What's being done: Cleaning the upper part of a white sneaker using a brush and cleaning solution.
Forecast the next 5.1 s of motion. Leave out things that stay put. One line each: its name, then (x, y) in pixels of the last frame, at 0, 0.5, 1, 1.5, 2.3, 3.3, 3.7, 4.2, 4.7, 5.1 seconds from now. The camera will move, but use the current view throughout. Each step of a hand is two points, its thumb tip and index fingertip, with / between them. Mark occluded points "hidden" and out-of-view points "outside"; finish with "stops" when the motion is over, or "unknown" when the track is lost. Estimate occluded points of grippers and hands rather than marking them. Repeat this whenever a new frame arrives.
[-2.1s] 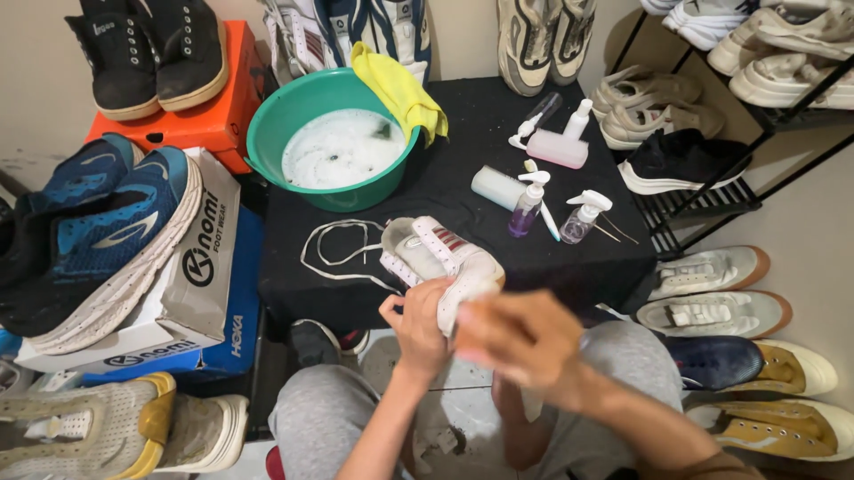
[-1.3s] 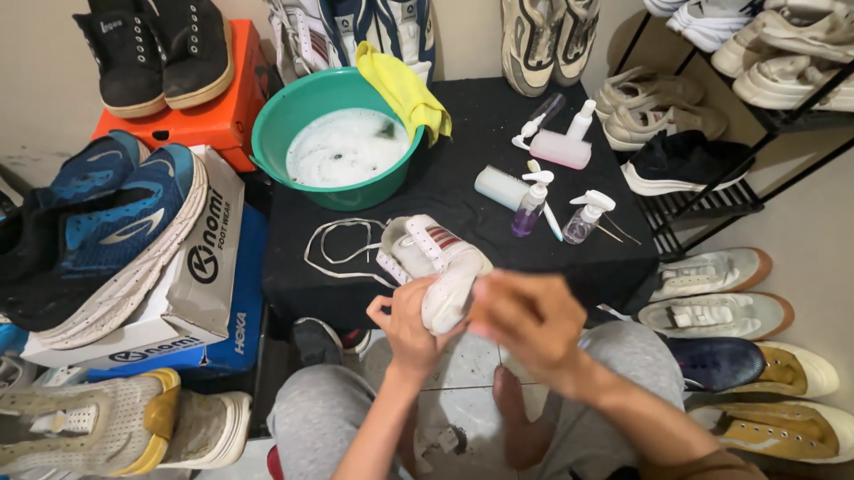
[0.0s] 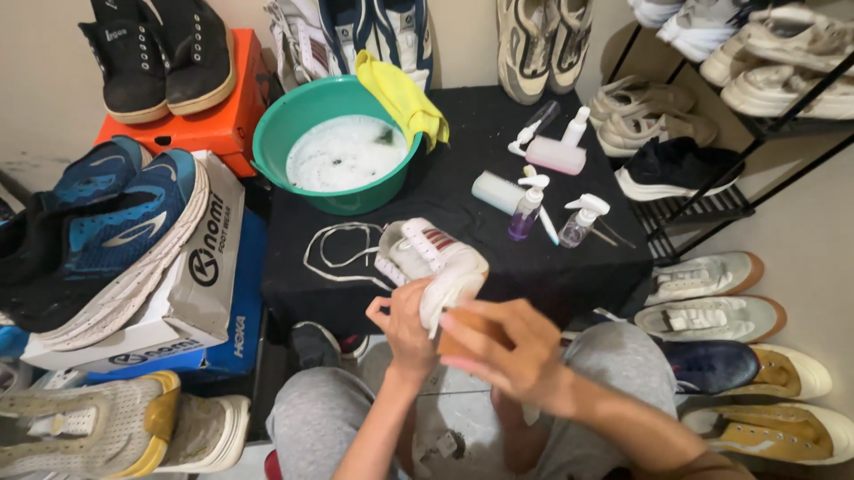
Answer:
white sneaker with red stripes: (436, 268) (435, 270) (447, 266) (421, 250) (441, 261) (443, 262) (439, 273) (446, 267) (444, 277) (438, 272)
wooden scrub brush: (471, 335) (503, 287) (476, 340) (535, 247) (458, 311) (455, 312) (480, 283) (454, 318) (489, 280) (483, 268)
left hand: (467, 302)/(431, 286) (480, 310)/(442, 284) (475, 303)/(457, 281) (434, 284)/(390, 252) (460, 317)/(417, 282) (468, 326)/(422, 290) (465, 319)/(420, 292) (470, 337)/(426, 296) (470, 317)/(425, 299) (467, 317)/(420, 297)
right hand: (455, 336)/(456, 310) (472, 301)/(482, 283) (456, 345)/(459, 320) (559, 219)/(541, 207) (456, 329)/(449, 292) (460, 327)/(446, 298) (463, 309)/(459, 278) (446, 333)/(440, 303) (472, 303)/(462, 273) (463, 300)/(460, 268)

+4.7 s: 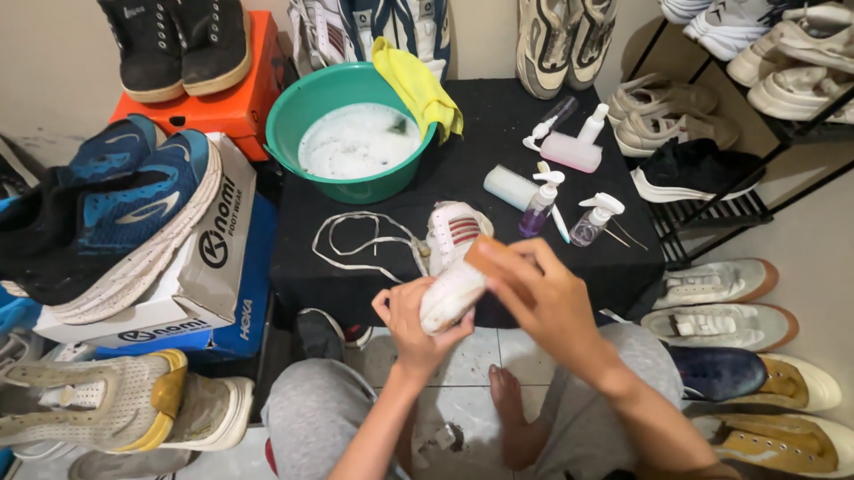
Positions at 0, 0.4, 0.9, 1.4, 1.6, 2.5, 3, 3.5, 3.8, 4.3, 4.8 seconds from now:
white sneaker with red stripes: (454, 261) (448, 257) (457, 247) (452, 257) (458, 248) (457, 251) (455, 260) (464, 251) stops
wooden scrub brush: (500, 265) (495, 254) (468, 290) (495, 257) (471, 291) (473, 294) (493, 267) (461, 307) (458, 316) (471, 303) (452, 319)
left hand: (479, 303)/(434, 283) (476, 303)/(428, 281) (480, 307)/(433, 282) (477, 302)/(435, 282) (478, 312)/(432, 280) (477, 309)/(431, 281) (475, 312)/(439, 279) (464, 308)/(437, 278) stops
right hand: (482, 289)/(474, 257) (473, 285)/(471, 253) (463, 308)/(460, 274) (474, 288)/(479, 259) (468, 312)/(458, 284) (466, 308)/(460, 286) (481, 300)/(473, 273) (472, 316)/(453, 295) (445, 331)/(443, 311) (464, 325)/(444, 303) (451, 339)/(429, 316)

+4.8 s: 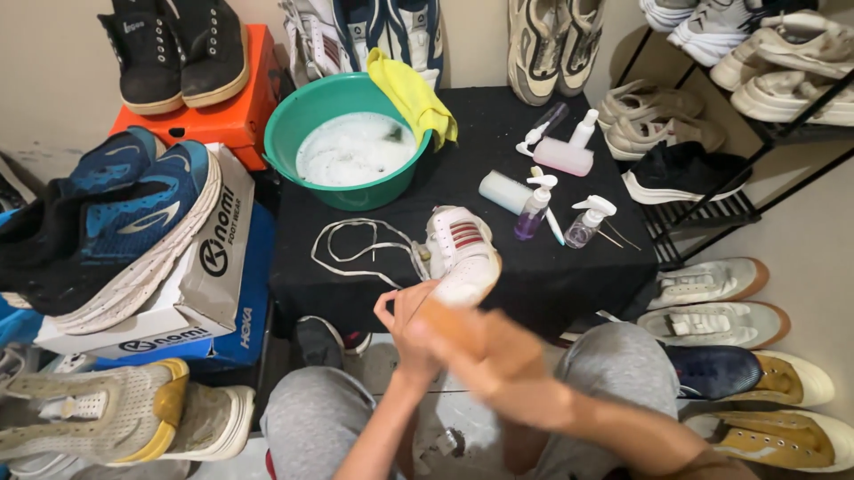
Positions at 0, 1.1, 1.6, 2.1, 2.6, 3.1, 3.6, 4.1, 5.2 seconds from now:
wooden scrub brush: (452, 325) (443, 334) (473, 302) (450, 329) (479, 297) (439, 343) (482, 299) (450, 337) (480, 297)
right hand: (451, 345)/(430, 322) (446, 334)/(426, 319) (462, 327)/(444, 305) (456, 339)/(430, 320) (465, 322)/(457, 301) (444, 358)/(426, 338) (467, 323)/(451, 301) (455, 351)/(430, 329) (467, 322)/(453, 295)

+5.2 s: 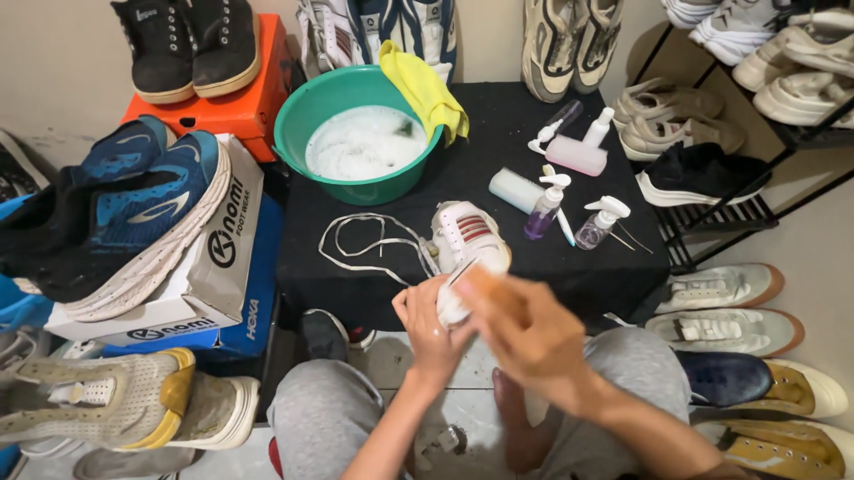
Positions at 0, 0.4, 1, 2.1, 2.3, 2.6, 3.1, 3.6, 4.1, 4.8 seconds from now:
wooden scrub brush: (491, 293) (504, 275) (490, 292) (511, 261) (480, 296) (495, 283) (505, 266) (507, 265) (498, 275) (484, 293)
right hand: (477, 318)/(464, 291) (488, 301)/(484, 276) (478, 306)/(469, 286) (495, 288)/(492, 254) (480, 316)/(471, 286) (479, 307)/(473, 283) (489, 290)/(483, 261) (490, 293)/(483, 261) (488, 296)/(482, 265) (483, 311)/(477, 287)

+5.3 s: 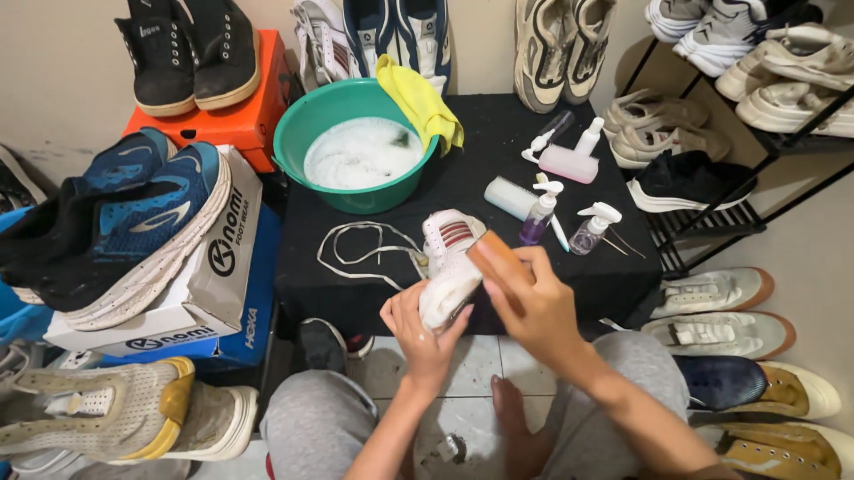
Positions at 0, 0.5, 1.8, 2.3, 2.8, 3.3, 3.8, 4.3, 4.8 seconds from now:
wooden scrub brush: (500, 264) (477, 304) (483, 297) (476, 307) (475, 320) (491, 289) (447, 345) (469, 323) (477, 302)
right hand: (487, 294)/(479, 260) (466, 332)/(457, 309) (473, 323)/(466, 297) (470, 339)/(464, 316) (473, 327)/(466, 307) (480, 315)/(473, 294) (452, 356)/(434, 339) (462, 340)/(451, 319) (464, 335)/(457, 304)

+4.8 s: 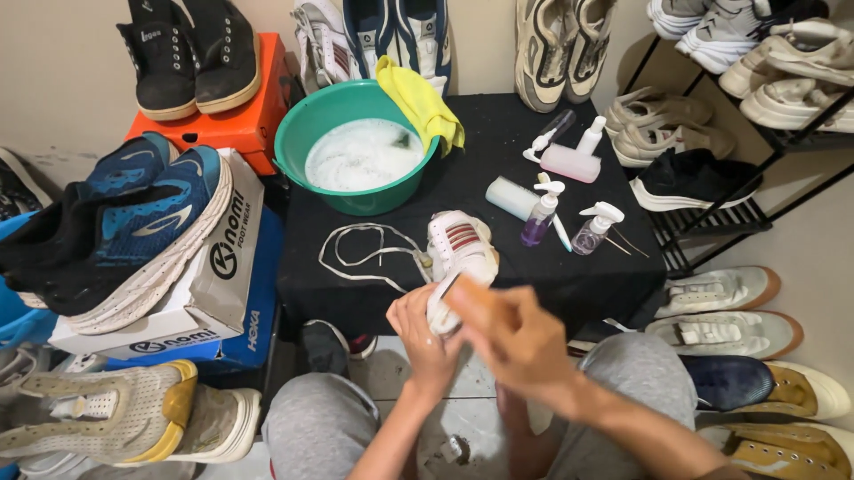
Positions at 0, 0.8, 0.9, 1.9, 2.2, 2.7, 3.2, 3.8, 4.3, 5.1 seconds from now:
wooden scrub brush: (478, 304) (467, 323) (474, 313) (465, 317) (486, 288) (473, 306) (509, 266) (478, 294) (499, 269) (491, 281)
right hand: (465, 336)/(457, 306) (457, 340)/(448, 315) (464, 329)/(455, 303) (455, 336)/(442, 311) (472, 313)/(463, 287) (465, 324)/(453, 296) (492, 290)/(485, 252) (469, 317)/(459, 283) (486, 292)/(476, 258) (482, 310)/(471, 276)

